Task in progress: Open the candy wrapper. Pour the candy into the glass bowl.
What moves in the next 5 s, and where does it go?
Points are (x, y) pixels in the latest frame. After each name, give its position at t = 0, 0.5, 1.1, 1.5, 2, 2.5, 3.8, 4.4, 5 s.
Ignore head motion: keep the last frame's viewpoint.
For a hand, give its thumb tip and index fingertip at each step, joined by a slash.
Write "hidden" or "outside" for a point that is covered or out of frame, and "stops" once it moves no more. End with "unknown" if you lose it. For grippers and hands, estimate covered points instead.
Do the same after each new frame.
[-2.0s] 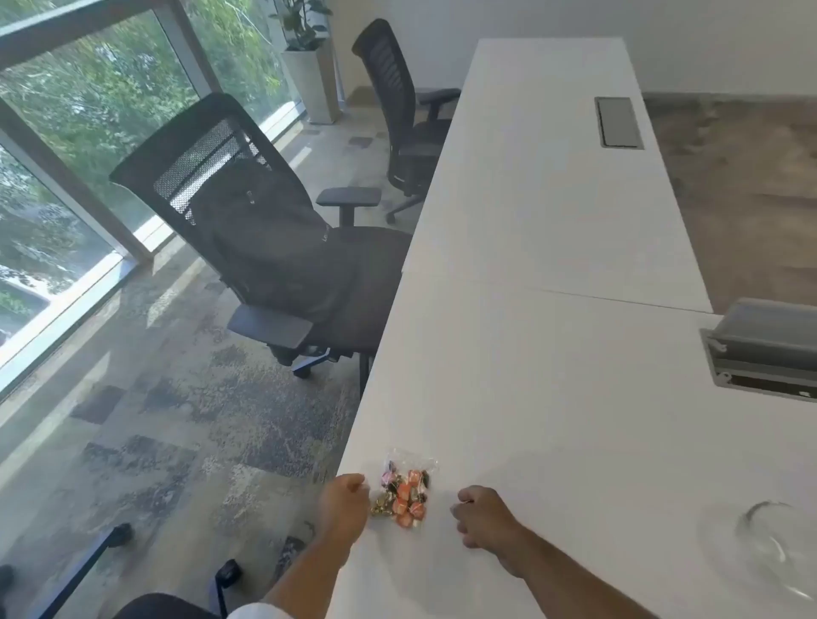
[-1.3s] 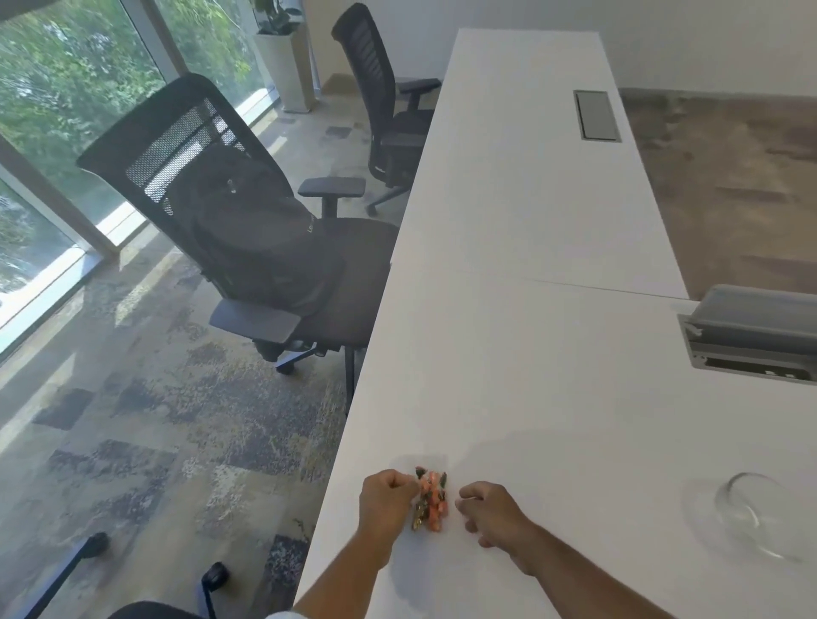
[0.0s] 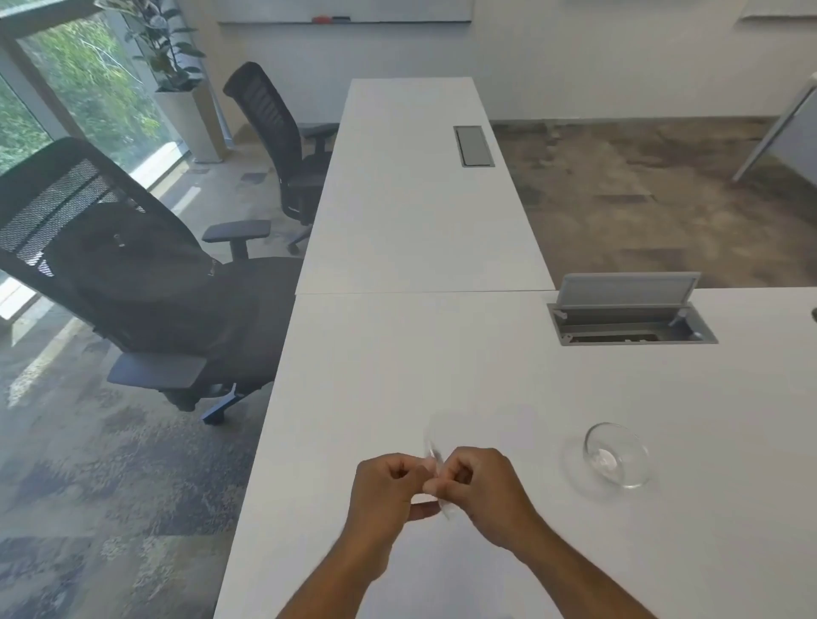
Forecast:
clear plastic candy wrapper bag: (438, 475) (454, 493) (455, 487) (462, 480) (465, 472) (482, 479) (604, 488) (623, 474) (624, 469)
bunch of orange and gold candies: hidden hidden hidden (460, 482) (462, 473) (482, 490) (591, 491) (606, 473) (614, 458)
left hand: (430, 466)/(439, 482) (437, 471)/(437, 486) (441, 471)/(441, 485) (437, 471)/(431, 487) (441, 470)/(432, 488) (454, 444)/(464, 474) (598, 483)/(605, 477) (614, 481)/(620, 473) (613, 472)/(593, 458)
right hand: (425, 485)/(449, 495) (461, 473)/(471, 490) (467, 471)/(480, 487) (486, 452)/(500, 469) (481, 446)/(496, 461) (463, 526)/(474, 462) (613, 494)/(607, 488) (630, 488)/(625, 479) (642, 484)/(631, 476)

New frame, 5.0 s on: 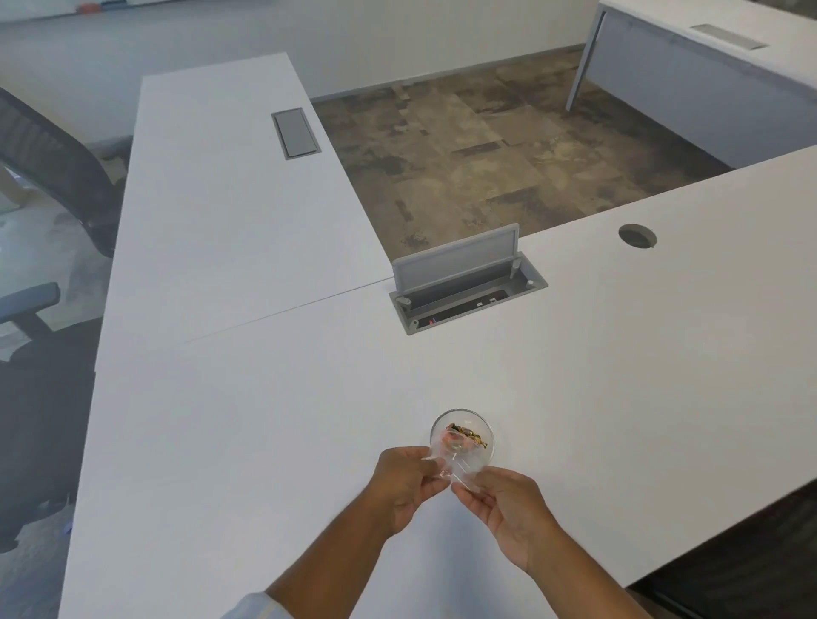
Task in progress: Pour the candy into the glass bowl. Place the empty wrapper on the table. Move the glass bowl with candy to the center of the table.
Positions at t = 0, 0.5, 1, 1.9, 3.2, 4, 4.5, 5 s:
clear plastic candy wrapper bag: (457, 463) (444, 478) (390, 479) (184, 611) outside outside stops
left hand: (442, 474)/(432, 459) (429, 498)/(423, 466) (344, 450)/(356, 481) (106, 615)/outside outside/(144, 595) (285, 509)/(277, 492) (407, 450)/(411, 447) (433, 471)/(451, 463)
right hand: (467, 479)/(461, 471) (471, 456)/(456, 447) (424, 443)/(414, 460) (318, 549)/(328, 512) (329, 575)/(335, 517) (390, 462)/(396, 433) (491, 445)/(497, 430) (483, 454)/(474, 457)

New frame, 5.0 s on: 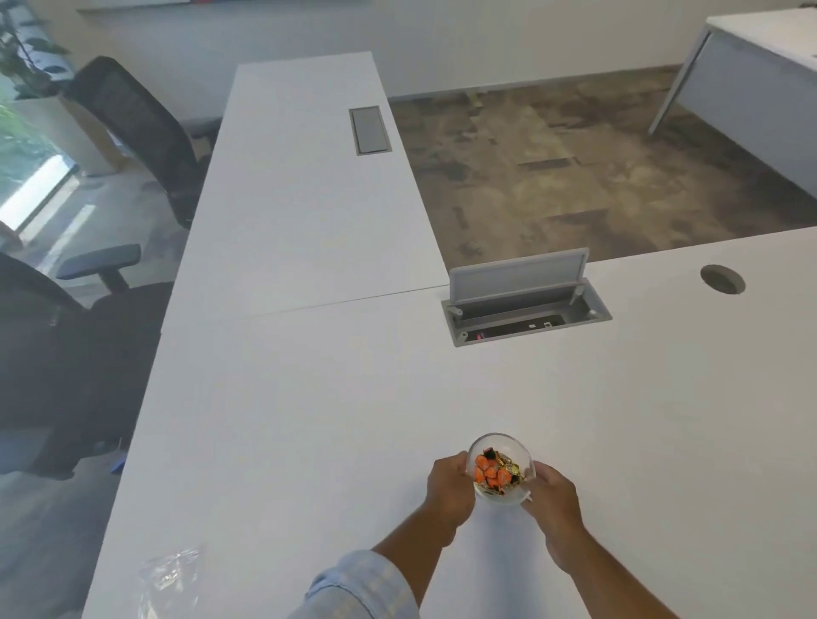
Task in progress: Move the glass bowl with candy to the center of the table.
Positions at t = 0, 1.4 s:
bunch of orange and gold candies: (497, 472) (309, 452)
small glass bowl: (499, 468) (307, 448)
left hand: (466, 494)/(487, 490) (280, 466)/(294, 453)
right hand: (522, 487)/(511, 489) (322, 462)/(309, 453)

